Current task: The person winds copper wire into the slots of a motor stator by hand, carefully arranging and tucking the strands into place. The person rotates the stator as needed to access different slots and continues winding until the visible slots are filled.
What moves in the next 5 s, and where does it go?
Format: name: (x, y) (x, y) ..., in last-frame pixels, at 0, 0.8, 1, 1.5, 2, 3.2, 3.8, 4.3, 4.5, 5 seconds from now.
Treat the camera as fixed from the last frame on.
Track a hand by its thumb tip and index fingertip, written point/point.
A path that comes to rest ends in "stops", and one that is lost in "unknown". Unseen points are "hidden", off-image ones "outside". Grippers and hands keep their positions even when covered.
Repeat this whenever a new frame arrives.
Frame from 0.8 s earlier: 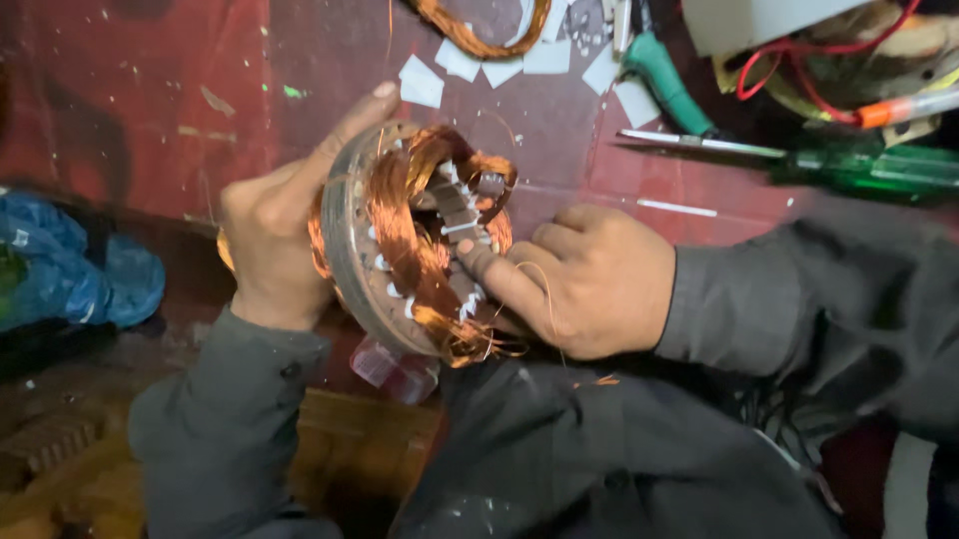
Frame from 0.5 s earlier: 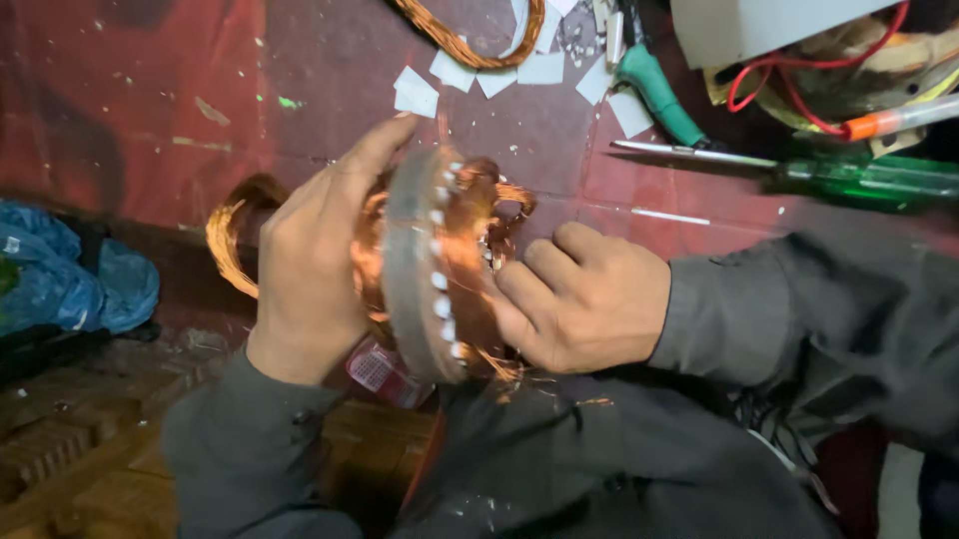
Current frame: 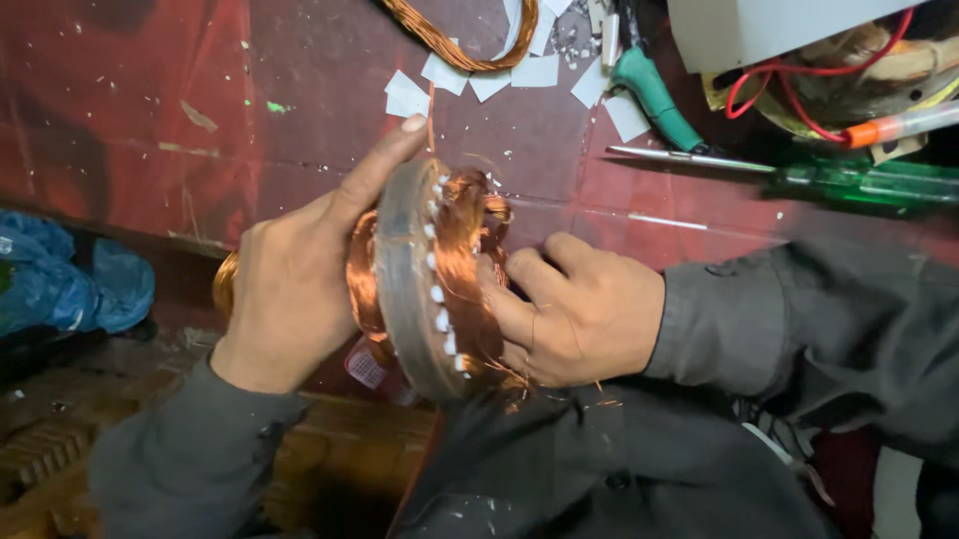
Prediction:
motor stator with copper windings: (426, 277) (420, 264) (426, 271) (416, 264) (422, 284) (418, 278) (437, 252) (423, 245) (427, 239) (428, 251)
left hand: (410, 234)/(408, 118) (401, 222)/(395, 120) (424, 236)/(416, 129) (422, 216)/(417, 136) (385, 237)/(337, 162) (423, 299)/(408, 271) (429, 302)/(424, 277) (418, 304)/(414, 275) (414, 312)/(413, 288) (420, 310)/(417, 282)
right hand: (501, 332)/(500, 282) (501, 337)/(485, 287) (495, 336)/(483, 291) (500, 336)/(484, 296) (557, 320)/(496, 280) (498, 250)/(522, 231) (492, 207)/(498, 173) (496, 213)/(505, 180) (500, 206)/(511, 184) (503, 231)/(514, 216)

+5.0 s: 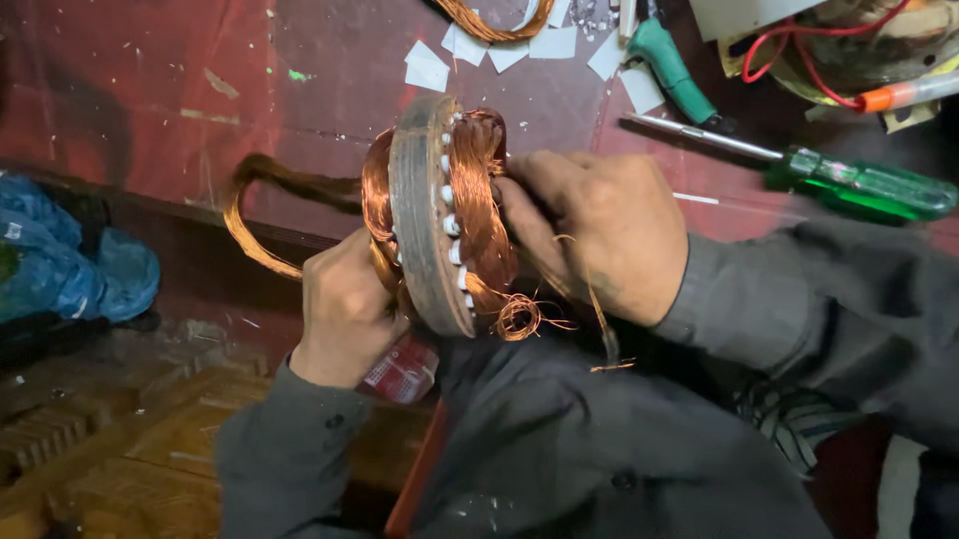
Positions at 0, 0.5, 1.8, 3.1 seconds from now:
motor stator with copper windings: (435, 217) (451, 218) (440, 239) (471, 229)
left hand: (423, 279)/(422, 250) (408, 295)/(404, 277) (376, 308)/(375, 305) (473, 179)/(485, 82)
right hand: (507, 196)/(517, 184) (548, 286)/(522, 233) (534, 312)/(498, 276) (530, 307)/(517, 278)

